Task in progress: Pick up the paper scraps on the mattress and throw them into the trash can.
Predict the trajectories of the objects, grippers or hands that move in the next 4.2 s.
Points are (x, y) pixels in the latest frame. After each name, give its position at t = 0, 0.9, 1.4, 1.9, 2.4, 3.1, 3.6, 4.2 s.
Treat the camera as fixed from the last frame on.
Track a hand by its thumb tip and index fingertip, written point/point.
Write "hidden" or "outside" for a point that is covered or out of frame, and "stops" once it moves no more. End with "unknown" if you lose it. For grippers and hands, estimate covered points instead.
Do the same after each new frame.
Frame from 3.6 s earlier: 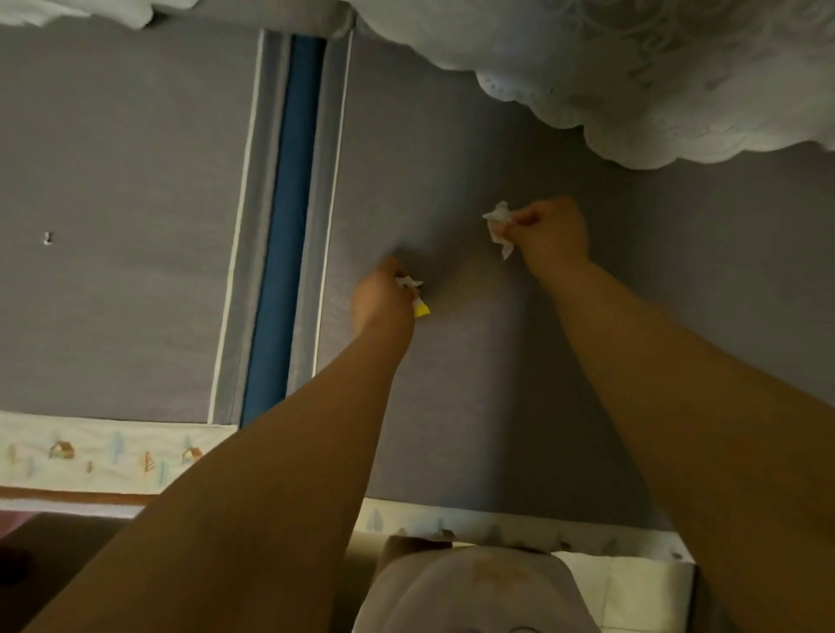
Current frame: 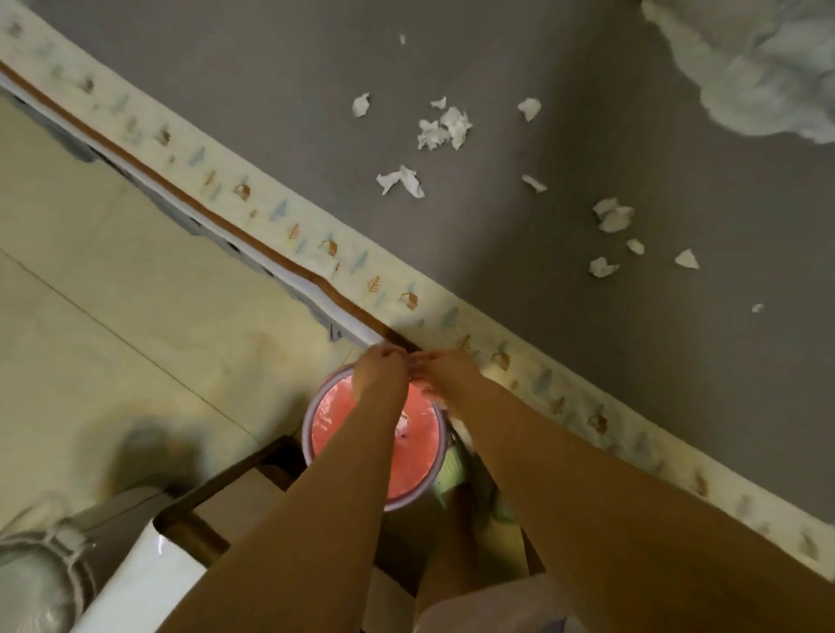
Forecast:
tiny white paper bit: (758, 308) (800, 295) hidden hidden hidden hidden hidden hidden
crumpled white paper wad: (613, 215) (613, 215) (614, 212) (609, 228) (544, 214) (530, 112) (508, 111) (410, 141)
small cream paper scrap: (635, 245) (635, 245) (635, 245) (634, 245) (611, 234) hidden hidden hidden
pinkish paper strip: (534, 183) (534, 183) (534, 183) (534, 183) (534, 183) (536, 174) (525, 119) hidden
clump of white paper scraps: (445, 129) (445, 129) (445, 129) (445, 129) (445, 129) (445, 129) (445, 129) (426, 140)
left hand: (394, 357)/(404, 355) (614, 272)/(617, 270) (614, 215)/(603, 196) (607, 214)/(604, 211) (554, 206)/(545, 213) (536, 98)/(521, 85) (510, 105)/(499, 113) (425, 140)/(416, 132)
right hand: (405, 338)/(400, 347) (757, 305)/(771, 312) (699, 251)/(695, 256) (650, 248)/(659, 238) (611, 232)/(615, 233) (532, 166)/(541, 178) (526, 116)/(530, 115) (443, 137)/(442, 140)

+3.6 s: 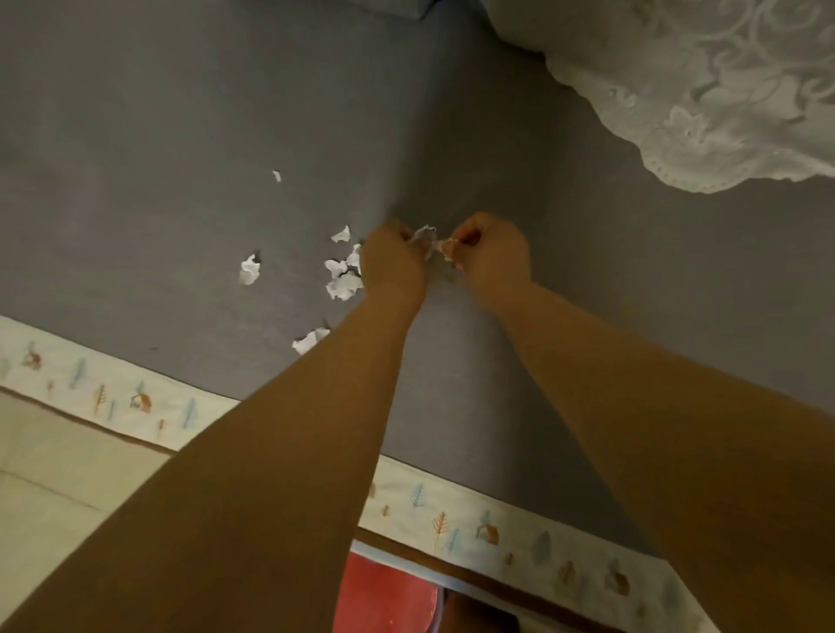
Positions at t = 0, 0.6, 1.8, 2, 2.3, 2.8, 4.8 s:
crumpled white paper wad: (424, 239) (322, 288) (274, 230) (279, 190) (299, 182) (285, 250) (315, 338)
clump of white paper scraps: (346, 274) (340, 285) (319, 197) (337, 164) (347, 164) (354, 195) (334, 181)
left hand: (424, 234)/(413, 252) (337, 291)/(326, 277) (266, 222)/(258, 228) (271, 186)/(265, 193) (292, 171)/(272, 158) (286, 239)/(282, 256) (310, 334)/(307, 349)
right hand: (446, 243)/(450, 241) (358, 278)/(359, 275) (332, 205)/(339, 193) (348, 168)/(352, 172) (361, 179)/(369, 171) (359, 212)/(369, 220) (356, 187)/(365, 183)

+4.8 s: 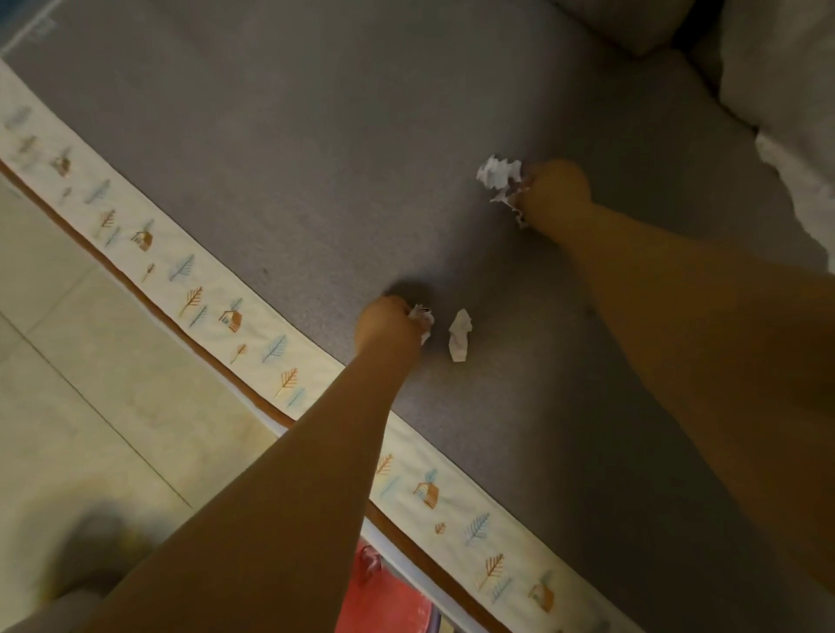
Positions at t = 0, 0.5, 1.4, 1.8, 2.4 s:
crumpled white paper wad: (421, 321) (481, 334) (450, 277) (413, 282) (412, 325)
clump of white paper scraps: (500, 176) (490, 172) (502, 154) (494, 181) (560, 221)
V-shaped crumpled paper: (459, 335) (459, 323) (460, 303) (427, 304) (435, 360)
left hand: (423, 314)/(409, 328) (470, 326)/(463, 306) (448, 268)/(445, 255) (405, 279)/(413, 290) (414, 323)/(415, 333)
right hand: (522, 189)/(525, 189) (522, 196)/(523, 194) (503, 158)/(512, 164) (514, 178)/(509, 185) (542, 234)/(547, 261)

